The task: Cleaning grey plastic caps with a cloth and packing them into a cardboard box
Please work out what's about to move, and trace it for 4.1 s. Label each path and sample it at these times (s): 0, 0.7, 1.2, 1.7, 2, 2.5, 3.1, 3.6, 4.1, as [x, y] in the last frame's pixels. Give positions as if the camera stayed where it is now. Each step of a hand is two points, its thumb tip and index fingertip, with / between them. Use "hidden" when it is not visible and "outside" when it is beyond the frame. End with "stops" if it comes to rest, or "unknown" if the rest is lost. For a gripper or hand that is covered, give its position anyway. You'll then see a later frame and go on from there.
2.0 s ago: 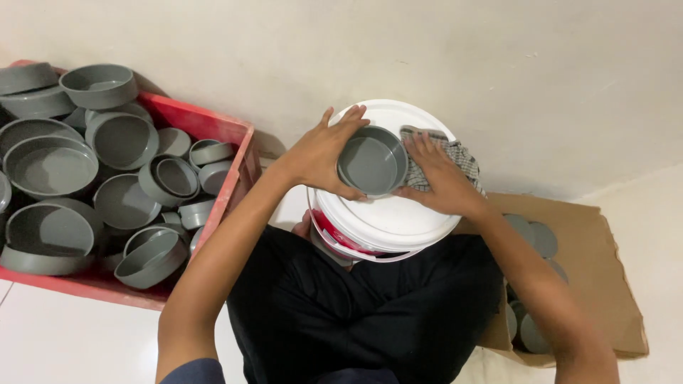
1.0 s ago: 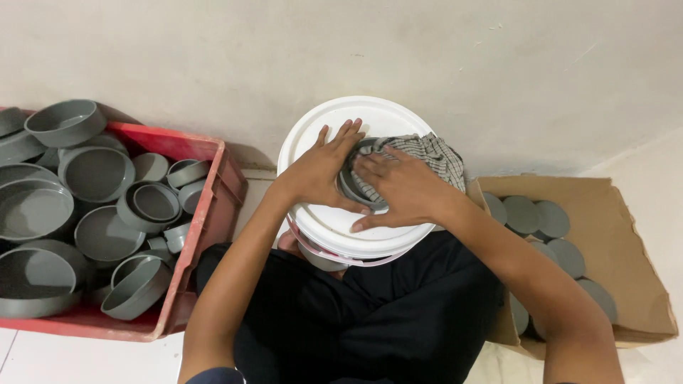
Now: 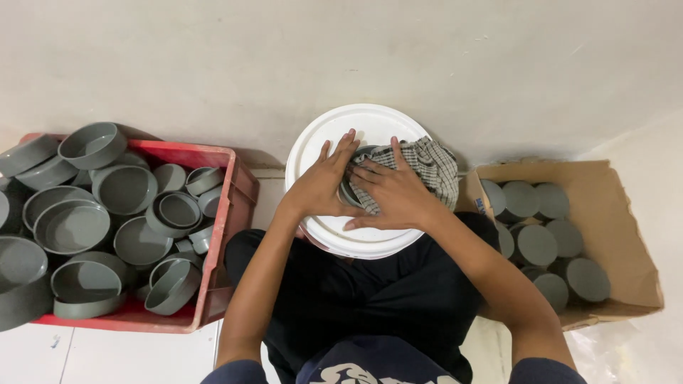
checkered cloth: [410, 174] [417, 172] [412, 173] [408, 174] [416, 174] [422, 164] [417, 149] stops
left hand: [366, 220]/[360, 144] [364, 219]/[360, 142] [366, 223]/[362, 141] [364, 220]/[362, 143] [370, 221]/[362, 143] [358, 226]/[345, 145] [348, 228]/[341, 143] [343, 208]/[344, 135] [333, 193]/[347, 178]
right hand: [343, 228]/[351, 179] [356, 219]/[373, 177] [350, 234]/[353, 181] [347, 237]/[351, 194] [367, 223]/[377, 191] [404, 143]/[413, 117] [377, 223]/[367, 144] [373, 196]/[369, 134] [390, 184]/[373, 168]

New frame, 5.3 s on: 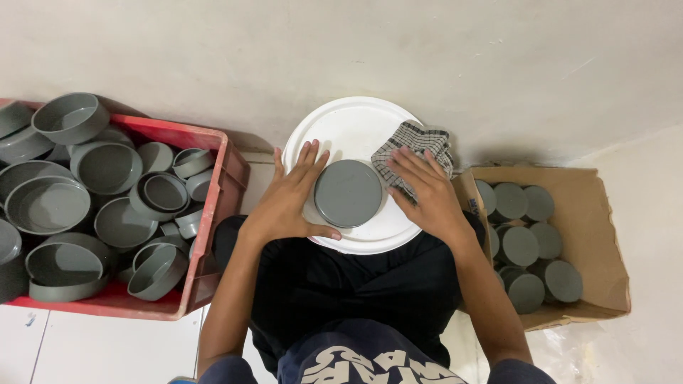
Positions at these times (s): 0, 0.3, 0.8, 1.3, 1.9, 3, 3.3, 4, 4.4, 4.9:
grey plastic cap: [348, 193] [356, 188] [356, 185] [357, 186] [360, 184] stops
checkered cloth: [415, 157] [417, 158] [400, 174] [400, 174] [399, 182] [407, 186] [417, 181] [414, 177] stops
left hand: [340, 243]/[329, 154] [354, 235]/[347, 149] [357, 223]/[346, 136] [362, 227]/[346, 142] [355, 223]/[349, 144] [354, 224]/[349, 142] [364, 228]/[359, 141] [370, 227]/[354, 139] [365, 224]/[357, 144] [363, 224]/[356, 142]
right hand: [387, 190]/[385, 163] [395, 160]/[398, 149] [354, 216]/[345, 181] [353, 200]/[350, 166] [346, 217]/[335, 190] [356, 237]/[347, 212] [388, 201]/[386, 178] [379, 206]/[369, 183] [363, 201]/[365, 162] [366, 207]/[369, 167]

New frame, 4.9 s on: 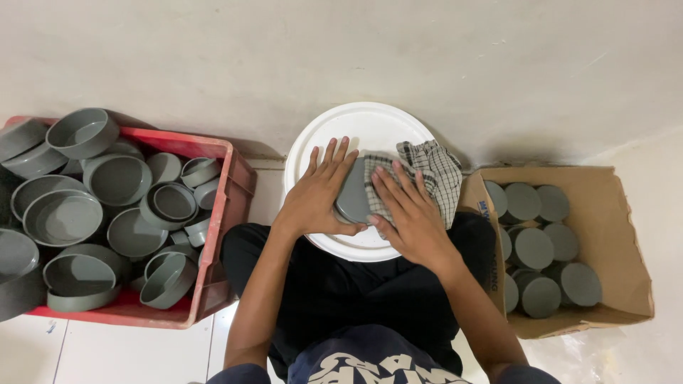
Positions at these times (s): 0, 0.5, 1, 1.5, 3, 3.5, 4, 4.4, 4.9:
grey plastic cap: [364, 191] [366, 189] [366, 188] [362, 187] [365, 185] [360, 180] stops
left hand: [366, 234]/[358, 151] [371, 233]/[356, 147] [369, 231]/[354, 152] [359, 229]/[349, 145] [362, 228]/[351, 147] [352, 222]/[344, 143] [359, 225]/[351, 141] stops
right hand: [369, 218]/[371, 177] [372, 235]/[372, 198] [373, 241]/[376, 200] [368, 215]/[366, 176] [384, 221]/[378, 193] [377, 214]/[365, 188] [373, 189]/[363, 162] [374, 202]/[363, 175] [377, 224]/[363, 199]

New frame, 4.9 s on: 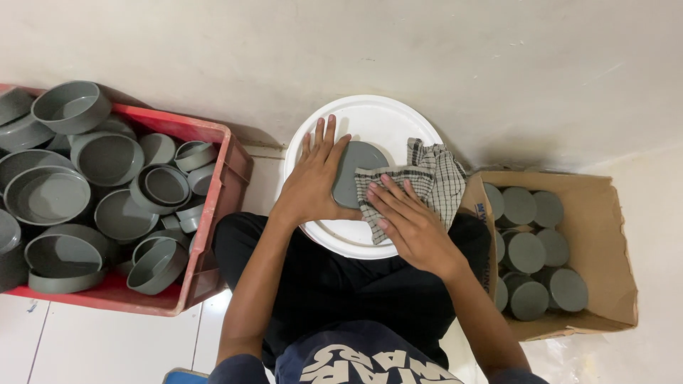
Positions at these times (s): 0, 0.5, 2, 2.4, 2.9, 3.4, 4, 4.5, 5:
right hand: [378, 221]/[365, 195] [376, 220]/[363, 192] [378, 200]/[368, 174] [376, 218]/[365, 190] [379, 187]/[372, 158] [368, 190]/[366, 151] [377, 184]/[371, 152] [391, 204]/[381, 176] [393, 219]/[384, 190]

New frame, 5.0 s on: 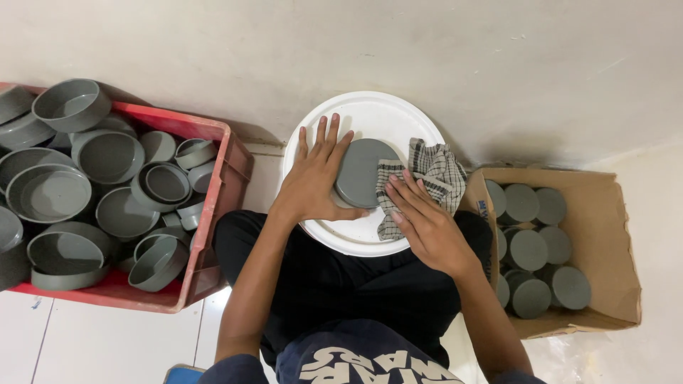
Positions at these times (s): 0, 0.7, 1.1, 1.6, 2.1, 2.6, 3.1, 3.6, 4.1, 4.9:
grey plastic cap: [366, 172] [363, 168] [354, 163] [356, 169] [357, 172] [358, 171] [348, 180] [339, 183] [336, 189] [600, 260]
checkered cloth: [422, 186] [419, 184] [418, 184] [413, 179] [414, 179] [418, 184] [419, 169] stops
left hand: [363, 215]/[353, 132] [369, 212]/[353, 131] [344, 201]/[341, 124] [365, 213]/[350, 130] [363, 213]/[351, 131] [364, 212]/[347, 131] [353, 225]/[329, 138] [339, 233]/[310, 141] [331, 238]/[305, 150] [554, 290]/[591, 200]
right hand: [392, 216]/[383, 187] [383, 208]/[372, 182] [379, 195]/[367, 166] [370, 170]/[362, 140] [376, 177]/[369, 145] [381, 209]/[373, 178] [381, 147]/[387, 116] [350, 224]/[371, 150] [345, 232]/[366, 153] [579, 307]/[675, 257]

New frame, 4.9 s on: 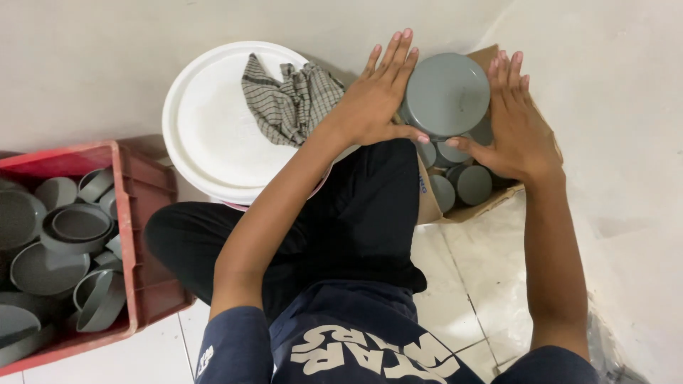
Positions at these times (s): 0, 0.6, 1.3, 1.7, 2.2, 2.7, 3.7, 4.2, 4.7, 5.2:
grey plastic cap: [447, 95] [486, 114] [441, 141] [438, 140] [429, 147] [428, 144] hidden hidden hidden hidden
left hand: [431, 144]/[418, 46] [466, 145]/[468, 84] [430, 159]/[426, 122] [433, 159]/[424, 120] [434, 153]/[418, 129] [437, 145]/[430, 123] [156, 202]/[81, 152] [46, 278]/outside [76, 261]/outside [64, 242]/[8, 227]
right hand: [447, 144]/[496, 59] [482, 143]/[522, 99] [437, 165]/[463, 134] [433, 164]/[458, 136] [432, 169]/[447, 143] [430, 169]/[446, 143] [125, 196]/[69, 136] [44, 235]/outside [66, 261]/outside [99, 245]/[14, 217]

